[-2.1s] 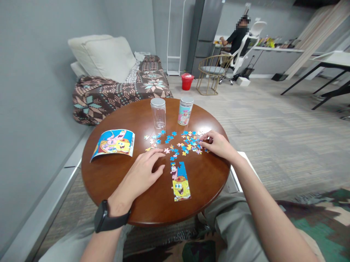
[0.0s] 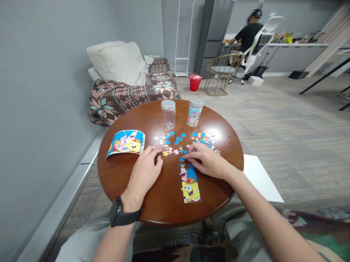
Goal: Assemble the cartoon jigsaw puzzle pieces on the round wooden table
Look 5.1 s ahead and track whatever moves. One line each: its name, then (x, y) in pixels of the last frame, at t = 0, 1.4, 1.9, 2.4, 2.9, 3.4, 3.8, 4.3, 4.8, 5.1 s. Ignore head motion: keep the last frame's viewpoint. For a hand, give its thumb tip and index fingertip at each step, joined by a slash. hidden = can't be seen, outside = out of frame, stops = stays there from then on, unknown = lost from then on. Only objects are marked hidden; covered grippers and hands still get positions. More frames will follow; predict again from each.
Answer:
pink puzzle piece: (176, 151) (176, 151) (176, 151) (176, 151) (176, 151) (180, 154) (179, 154) (180, 155) (184, 158) (174, 151)
blue puzzle piece: (182, 159) (189, 158) stops
left hand: (158, 156)/(164, 153) (165, 159)/(170, 152) (168, 162)/(168, 148) (168, 162)/(168, 150) (168, 161)/(170, 151) (174, 166)/(180, 155) (172, 166)/(179, 155) (174, 167)/(182, 158) (175, 168)/(185, 161) (171, 164)/(176, 155)
right hand: (189, 159)/(182, 161) (212, 139)/(208, 141) (214, 139)/(209, 139) (221, 138)/(213, 136) (216, 138)/(208, 136) (207, 142)/(203, 133) (204, 145)/(201, 137) (205, 145)/(203, 138) (210, 137)/(205, 138) (216, 132)/(210, 139)

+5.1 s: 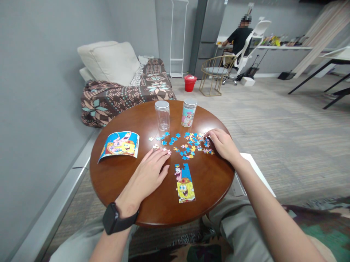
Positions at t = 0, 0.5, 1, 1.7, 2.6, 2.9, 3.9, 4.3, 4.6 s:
left hand: (166, 165)/(171, 155) (165, 164)/(169, 155) (165, 164)/(171, 155) (149, 158)/(156, 157) (156, 156)/(158, 150) (155, 155)/(157, 148) (157, 158)/(162, 151) (157, 158)/(161, 150) (155, 156)/(157, 148)
right hand: (210, 132)/(204, 139) (209, 132)/(206, 142) (205, 135)/(204, 144) (197, 143)/(198, 150) (218, 137)/(212, 137) (217, 137)/(210, 137) stops

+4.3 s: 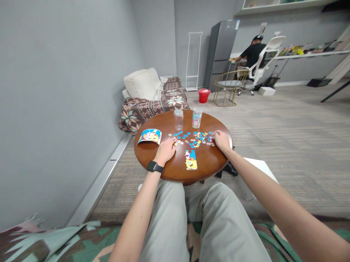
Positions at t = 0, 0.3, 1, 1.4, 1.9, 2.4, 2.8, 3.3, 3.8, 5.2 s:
blue and pink puzzle piece: hidden hidden hidden (210, 134) (212, 136) (209, 139) (209, 141) (192, 144) (190, 143) (188, 150)
left hand: (173, 145)/(176, 141) (173, 144)/(173, 140) (173, 138)/(172, 135) (173, 138)/(174, 135) (174, 137)/(174, 135) (174, 138)/(175, 135) (174, 138)/(177, 135) (185, 147)/(182, 149) (187, 151)/(181, 149) (186, 150)/(180, 149)
right hand: (216, 135)/(211, 136) (217, 135)/(212, 136) (215, 139)/(209, 132) (215, 140)/(210, 135) (213, 139)/(211, 138) (209, 141)/(208, 139) (210, 142)/(211, 140) (192, 143)/(196, 143) (191, 145)/(190, 145) (191, 151)/(189, 151)

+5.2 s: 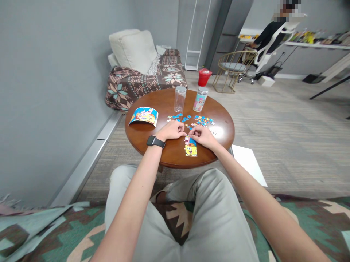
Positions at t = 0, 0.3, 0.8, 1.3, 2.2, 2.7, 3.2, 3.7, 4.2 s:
blue and pink puzzle piece: (188, 135) (188, 136) (193, 129) hidden hidden hidden hidden hidden hidden
left hand: (186, 135)/(179, 134) (186, 135)/(179, 134) (187, 134)/(184, 135) (191, 144)/(185, 137) (176, 124)/(179, 123) (180, 128)/(181, 127) (181, 127)/(181, 128) (181, 128)/(181, 127) (181, 124)/(184, 124)
right hand: (191, 136)/(189, 137) (191, 136)/(189, 136) (197, 131)/(194, 131) (197, 132)/(192, 132) (199, 130)/(197, 123) (194, 130)/(190, 125) (192, 129)/(191, 127) (192, 129)/(192, 127) (193, 129)/(195, 129)

